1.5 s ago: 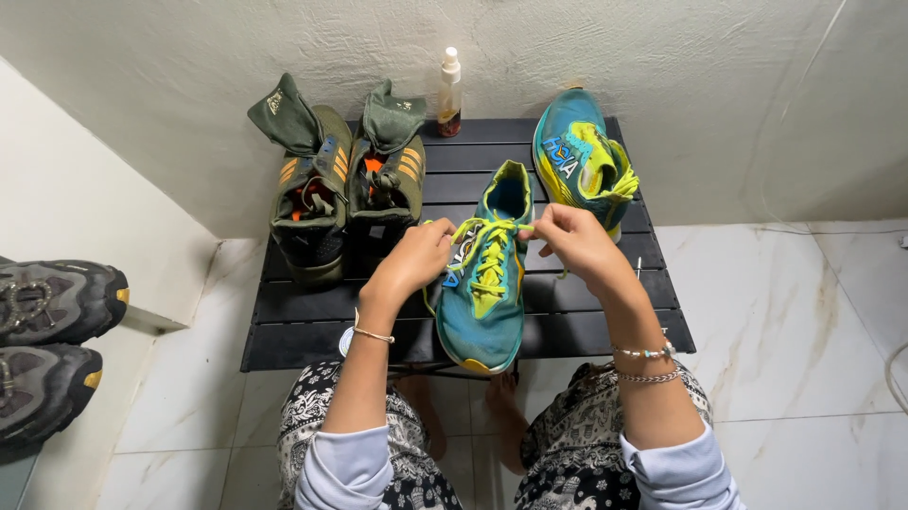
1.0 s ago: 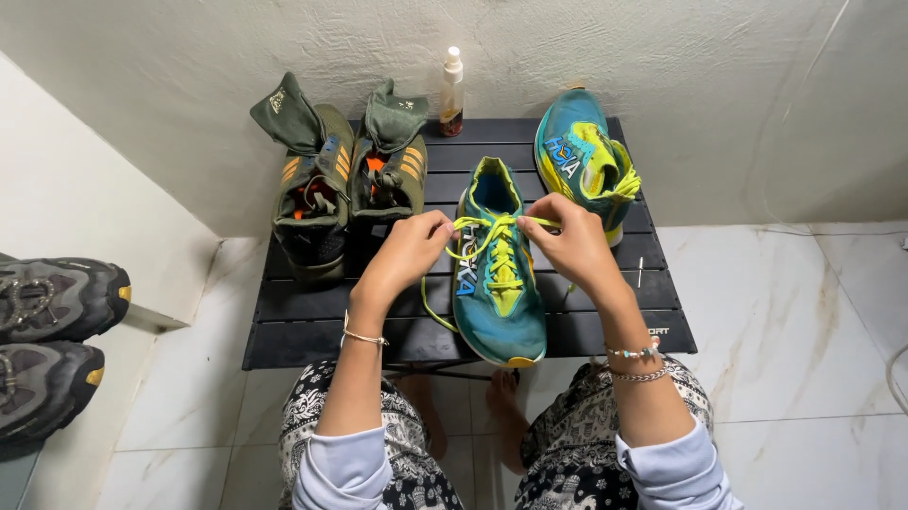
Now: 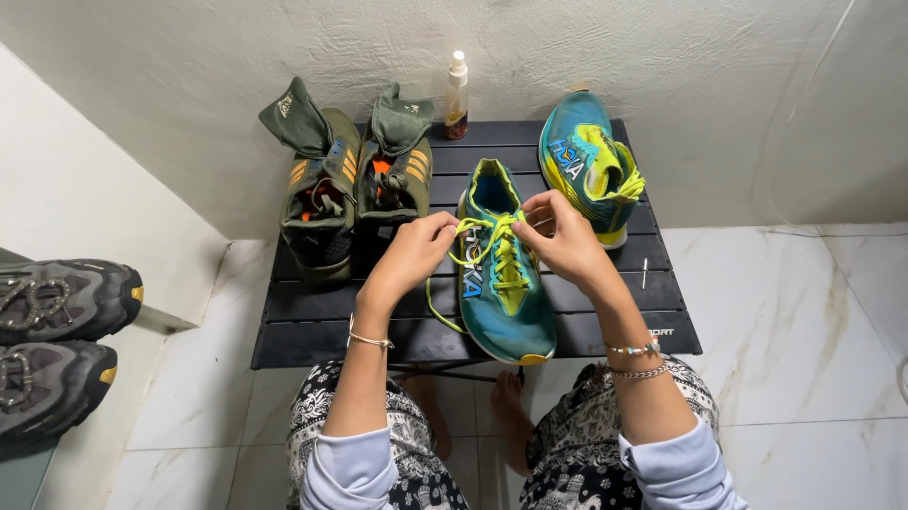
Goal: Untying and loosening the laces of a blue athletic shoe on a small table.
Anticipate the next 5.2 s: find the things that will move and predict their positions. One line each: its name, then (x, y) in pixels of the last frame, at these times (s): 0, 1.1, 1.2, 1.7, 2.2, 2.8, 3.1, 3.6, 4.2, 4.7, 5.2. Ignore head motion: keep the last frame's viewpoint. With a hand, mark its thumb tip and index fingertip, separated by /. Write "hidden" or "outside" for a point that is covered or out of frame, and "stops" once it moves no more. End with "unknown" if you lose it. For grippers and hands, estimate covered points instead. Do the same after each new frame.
left hand: (452, 230)/(465, 234) (448, 233)/(462, 234) (448, 235)/(462, 234) (454, 234)/(466, 231) (452, 233)/(464, 229) (482, 222)/(476, 224) (492, 224)/(491, 216) (490, 219)/(492, 222) (480, 210)/(486, 207) (490, 223)/(478, 223) (481, 221)/(477, 223)
right hand: (520, 229)/(526, 212) (575, 197)/(574, 208) (570, 210)/(575, 200) (523, 221)/(529, 224) (552, 217)/(556, 208) (536, 220)/(533, 226) (524, 218)/(524, 220) (532, 226)/(534, 230) (524, 218)/(524, 225) stops

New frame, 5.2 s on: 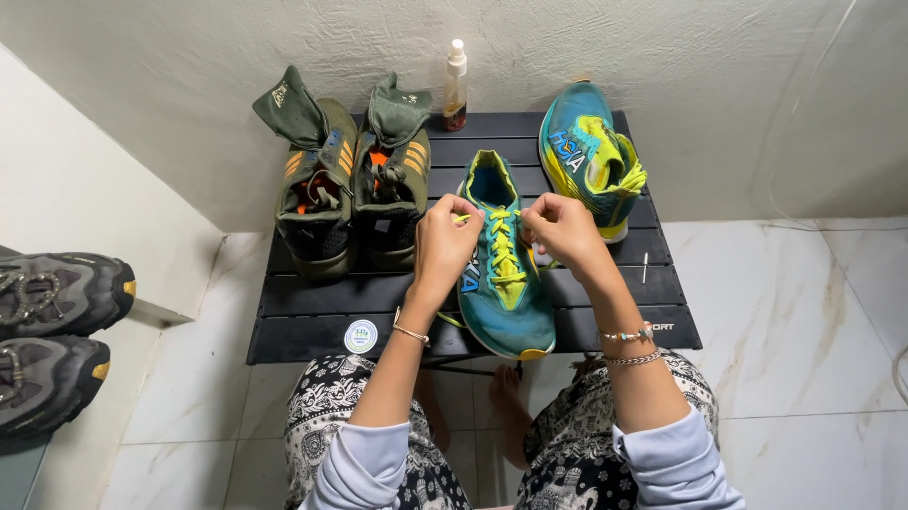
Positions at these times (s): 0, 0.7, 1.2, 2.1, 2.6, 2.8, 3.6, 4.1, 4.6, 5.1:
left hand: (480, 214)/(476, 217) (481, 218)/(471, 202) (456, 200)/(458, 214) (487, 210)/(489, 219) (479, 212)/(491, 208) (478, 213)/(493, 212) (481, 211)/(481, 210) (491, 210)/(485, 214) (490, 219)/(489, 221) (490, 225)/(486, 222)
right hand: (522, 216)/(522, 224) (520, 210)/(519, 217) (538, 196)/(531, 214) (508, 221)/(496, 231) (511, 225)/(500, 223) (522, 212)/(507, 206) (551, 229)/(530, 231) (566, 193)/(557, 222) (501, 226)/(489, 207) (500, 220)/(506, 216)

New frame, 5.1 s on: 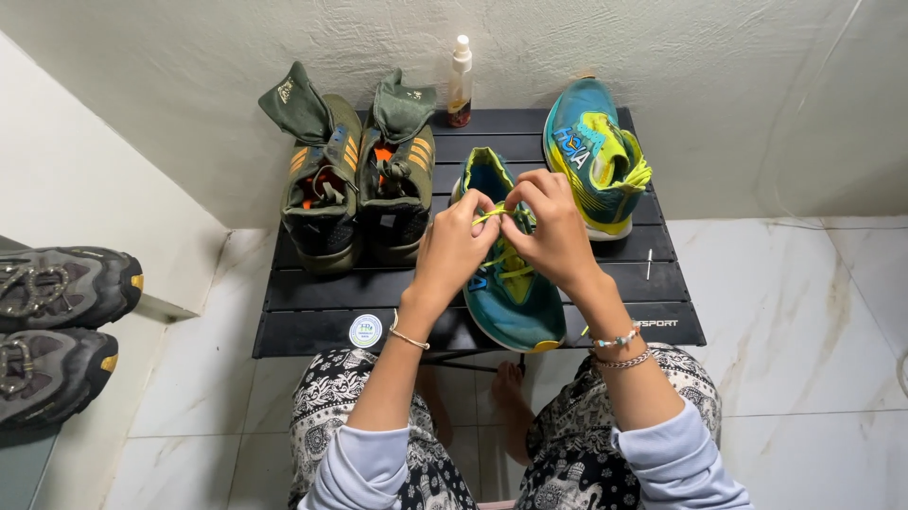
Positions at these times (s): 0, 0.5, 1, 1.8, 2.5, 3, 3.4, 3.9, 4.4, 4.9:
left hand: (495, 220)/(491, 217) (482, 212)/(485, 207) (492, 207)/(491, 208) (496, 218)/(499, 213) (417, 179)/(418, 172) (492, 231)/(479, 203) (488, 234)/(484, 201) (493, 221)/(481, 210) (488, 221)/(484, 223) (477, 215)/(475, 222)
right hand: (504, 216)/(511, 211) (515, 219)/(494, 214) (550, 183)/(558, 143) (531, 210)/(513, 181) (542, 207)/(546, 207) (521, 228)/(527, 245) (522, 235)/(531, 223) (519, 209)/(516, 220) (538, 221)/(534, 233) (545, 216)/(541, 232)

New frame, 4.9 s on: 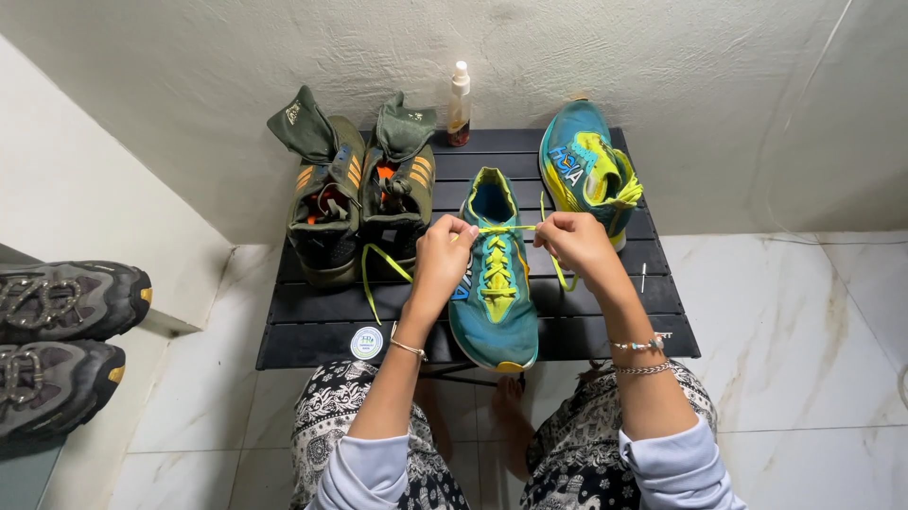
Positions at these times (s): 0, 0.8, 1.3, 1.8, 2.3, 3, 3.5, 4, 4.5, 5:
left hand: (475, 231)/(473, 237) (455, 191)/(465, 203) (487, 205)/(507, 206) (507, 222)/(523, 204) (518, 235)/(496, 234) (493, 209)/(474, 220) (440, 192)/(437, 207) (431, 191)/(433, 210) (441, 201)/(451, 215) (391, 185)/(408, 195)
right hand: (540, 231)/(537, 247) (551, 192)/(543, 207) (522, 217)/(504, 184) (509, 216)/(503, 205) (511, 209)/(510, 202) (509, 218)/(502, 216) (563, 219)/(555, 229) (564, 239)/(562, 250) (566, 203)/(556, 208) (569, 213)/(566, 222)

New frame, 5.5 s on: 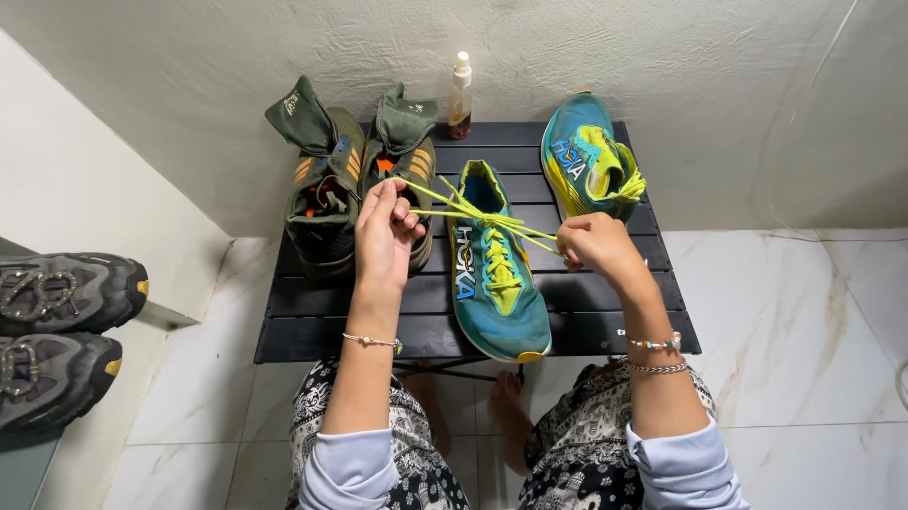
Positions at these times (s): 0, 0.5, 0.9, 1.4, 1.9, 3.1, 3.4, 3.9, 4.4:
left hand: (387, 181)/(404, 184) (446, 198)/(453, 222) (443, 210)/(455, 205) (466, 227)/(465, 223) (468, 234)/(466, 232) (462, 248)/(480, 218) (484, 259)/(495, 244) (476, 209)/(496, 209) (488, 216)/(492, 178)
right hand: (559, 248)/(559, 259) (560, 243)/(553, 246) (528, 218)/(519, 204) (492, 227)/(484, 218) (493, 231)/(486, 225) (505, 255)/(525, 237) (520, 256)/(530, 245) (531, 240)/(528, 245) (505, 205)/(500, 214)

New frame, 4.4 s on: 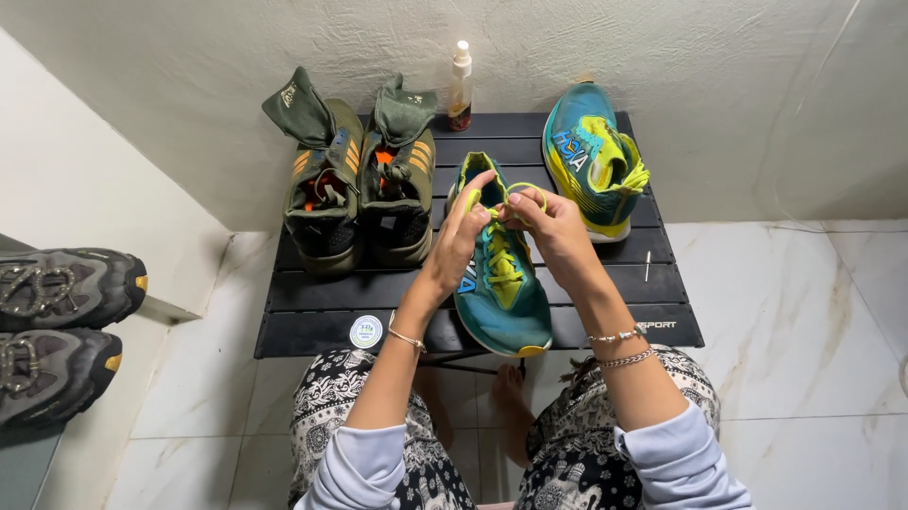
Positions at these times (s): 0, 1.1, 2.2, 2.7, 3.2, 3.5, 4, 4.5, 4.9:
left hand: (489, 208)/(493, 169) (483, 192)/(450, 163) (465, 184)/(480, 201) (482, 192)/(491, 206) (488, 193)/(481, 206) (491, 193)/(479, 202) (484, 190)/(473, 200) (454, 182)/(451, 201) (444, 182)/(444, 198)
right hand: (506, 196)/(502, 206) (482, 233)/(480, 204) (476, 232)/(472, 213) (493, 198)/(490, 213) (500, 222)/(494, 220) (494, 229)/(498, 227) (485, 219)/(489, 211) (514, 209)/(537, 229) (549, 209)/(560, 229)

